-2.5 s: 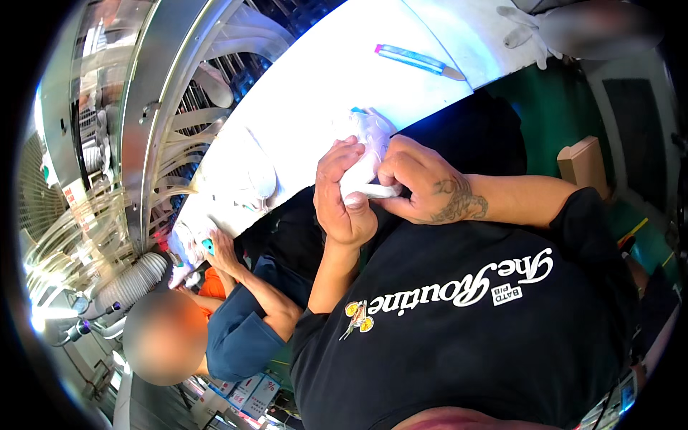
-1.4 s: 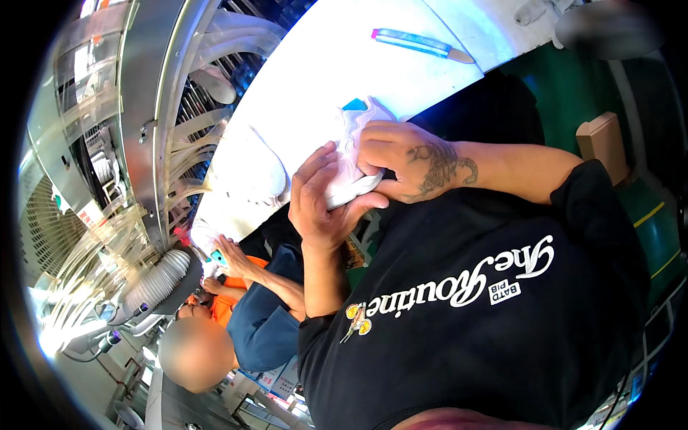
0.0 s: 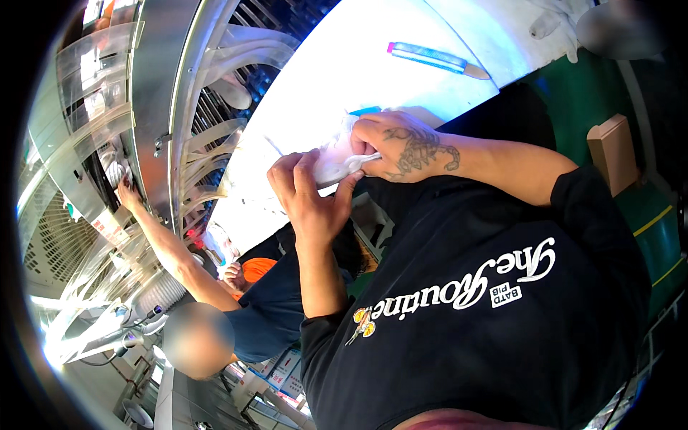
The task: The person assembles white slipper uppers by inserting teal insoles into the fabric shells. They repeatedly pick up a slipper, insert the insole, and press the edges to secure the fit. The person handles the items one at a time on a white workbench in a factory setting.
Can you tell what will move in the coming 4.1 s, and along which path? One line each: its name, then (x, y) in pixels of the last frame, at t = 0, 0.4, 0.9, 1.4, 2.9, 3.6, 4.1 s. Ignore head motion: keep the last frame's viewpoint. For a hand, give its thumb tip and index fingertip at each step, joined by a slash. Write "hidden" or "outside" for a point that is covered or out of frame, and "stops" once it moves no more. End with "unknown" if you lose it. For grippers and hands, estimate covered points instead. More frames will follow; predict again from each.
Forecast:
white shoe on teal last: (342, 150) (333, 148) (371, 155) (372, 142) (373, 159) (380, 162) (372, 164)
left hand: (354, 174)/(317, 152) (342, 151)/(309, 150) (349, 152)/(333, 113) (390, 188)/(370, 174) (383, 200)/(367, 161) (387, 205)/(373, 163) (371, 207)/(368, 180)
right hand: (362, 172)/(363, 149) (354, 165)/(358, 131) (335, 123)/(347, 115) (316, 88)/(331, 93) (303, 123)/(314, 114) (308, 130)/(319, 120) (304, 134)/(312, 120)

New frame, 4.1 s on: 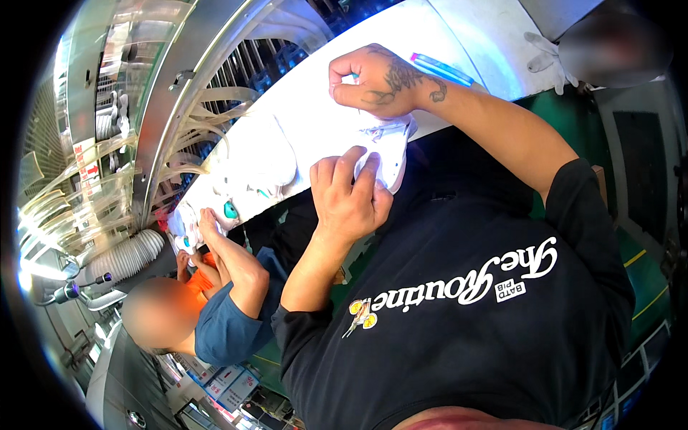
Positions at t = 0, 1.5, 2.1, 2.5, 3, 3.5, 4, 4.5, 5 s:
white shoe on teal last: (384, 142) (392, 157) (392, 151) (394, 146) (409, 166) (401, 158) (390, 151) (384, 158) (393, 150)
left hand: (372, 185)/(376, 157) (381, 186)/(375, 172) (381, 182)/(375, 169) (395, 170)/(378, 150) (419, 189)/(396, 163) (422, 186)/(390, 160) (398, 161)/(376, 131) (417, 188)/(357, 132) (424, 178)/(380, 128)
right hand: (333, 99)/(338, 94) (342, 117)/(348, 114) (346, 108)/(351, 103) (348, 111)/(358, 115) (432, 179)/(417, 142) (412, 184)/(412, 148) (400, 178)/(401, 122) (420, 179)/(370, 123) (410, 170)/(365, 96)

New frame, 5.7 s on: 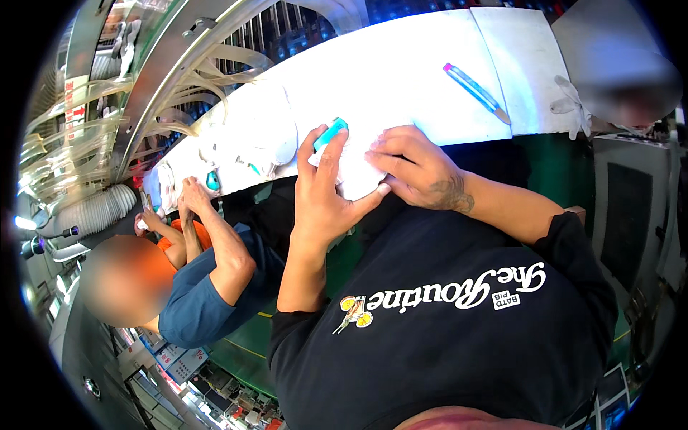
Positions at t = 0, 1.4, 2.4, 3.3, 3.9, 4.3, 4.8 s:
white shoe on teal last: (355, 163) (361, 155) (351, 148) (357, 140) (416, 95) (409, 100) (408, 106)
blue pen-like tool with pink end: (476, 92) (476, 92) (476, 92) (476, 92) (454, 78) (456, 77) (452, 98)
left hand: (376, 192)/(347, 134) (374, 182)/(358, 138) (361, 175)/(335, 135) (365, 169)/(354, 129) (411, 123)/(386, 61) (402, 131)/(392, 73) (399, 126)/(394, 72)
right hand: (386, 180)/(369, 155) (385, 170)/(388, 139) (379, 162)/(374, 114) (367, 153)/(379, 111) (451, 87)/(457, 69) (445, 49)/(447, 55) (448, 73)/(456, 93)

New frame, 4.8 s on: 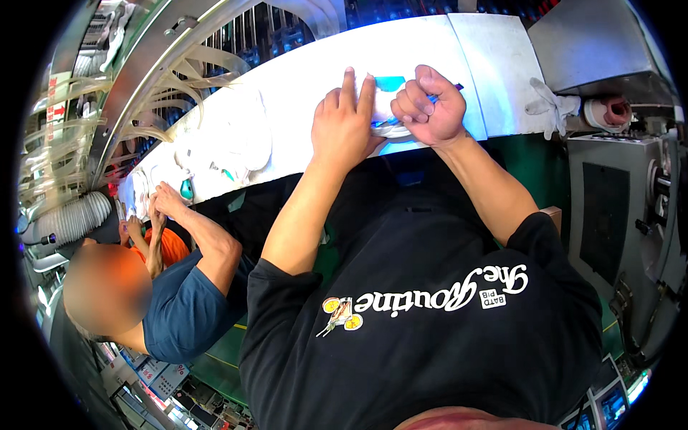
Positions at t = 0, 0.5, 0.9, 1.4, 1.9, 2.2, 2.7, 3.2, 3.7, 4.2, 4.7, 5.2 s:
white shoe on teal last: (385, 110) (388, 111) (387, 108) (391, 113) (392, 114) (394, 120) (361, 126) (370, 121) (375, 115) (378, 107) (374, 137) (336, 144)
blue pen-like tool with pink end: (430, 100) (427, 88) (426, 72) (424, 50) (435, 90) (444, 112) (429, 77) (441, 86) stops
left hand: (375, 130)/(372, 76) (376, 135)/(370, 94) (374, 134)/(383, 91) (390, 139)/(382, 97) (403, 139)/(384, 94) (395, 139)/(384, 100) (383, 150)/(347, 108) (388, 145)/(357, 103) (365, 146)/(337, 102) (377, 137)/(344, 81) (362, 166)/(365, 86) (307, 144)/(321, 104)
right hand: (426, 75)/(433, 95) (395, 104)/(406, 71) (387, 98)/(396, 71) (401, 48)/(417, 68) (438, 53)/(441, 75) (448, 82)/(454, 99) (416, 100)/(418, 60) (370, 143)/(365, 78) (386, 138)/(404, 83) (386, 116)/(407, 70) (380, 178)/(368, 82) (348, 180)/(332, 91)

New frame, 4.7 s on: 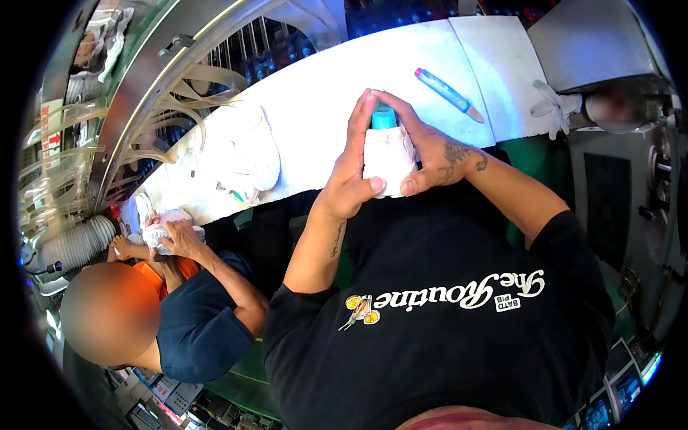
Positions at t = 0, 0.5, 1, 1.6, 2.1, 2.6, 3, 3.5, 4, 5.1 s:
white shoe on teal last: (388, 154) (349, 162) (317, 176) (314, 164) (323, 139) (354, 107) (351, 105) (340, 110) (343, 109) hidden
left hand: (380, 186)/(374, 100) (321, 165)/(329, 121) (349, 203)/(292, 161) (330, 186)/(292, 163) (319, 161)/(283, 142) (342, 130)/(307, 117) (307, 119)/(305, 110) (322, 125)/(308, 108) (320, 120)/(308, 107) (327, 140)/(300, 131)
right hand: (398, 196)/(376, 96) (364, 198)/(341, 108) (341, 188)/(318, 115) (339, 186)/(319, 116) (356, 138)/(353, 100) (451, 107)/(459, 91) (436, 113)/(447, 84) (356, 118)/(356, 74) (369, 97)/(372, 66) unknown

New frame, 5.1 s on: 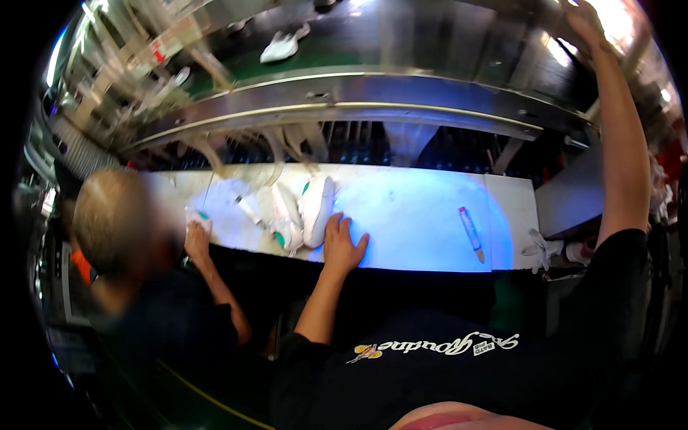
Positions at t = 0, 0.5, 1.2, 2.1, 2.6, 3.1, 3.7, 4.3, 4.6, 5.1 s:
white shoe upper on teal last: hidden hidden (333, 140) (365, 216) (379, 251) (384, 263) (380, 267) stops
white shoe sole: hidden hidden hidden (293, 66) (435, 247) (433, 250) (411, 265) stops
left hand: (365, 236)/(348, 220) (354, 155)/(342, 138) (346, 153)/(315, 144) (372, 243)/(348, 225) (383, 284)/(367, 265) (398, 239)/(394, 229) (398, 249)/(402, 243) stops
right hand: outside (505, 78)/(512, 74) (501, 79)/(513, 73) (312, 96)/(297, 78) (429, 293)/(430, 273) (437, 250)/(438, 228) (410, 257)/(411, 248) (415, 251)/(414, 247) stops

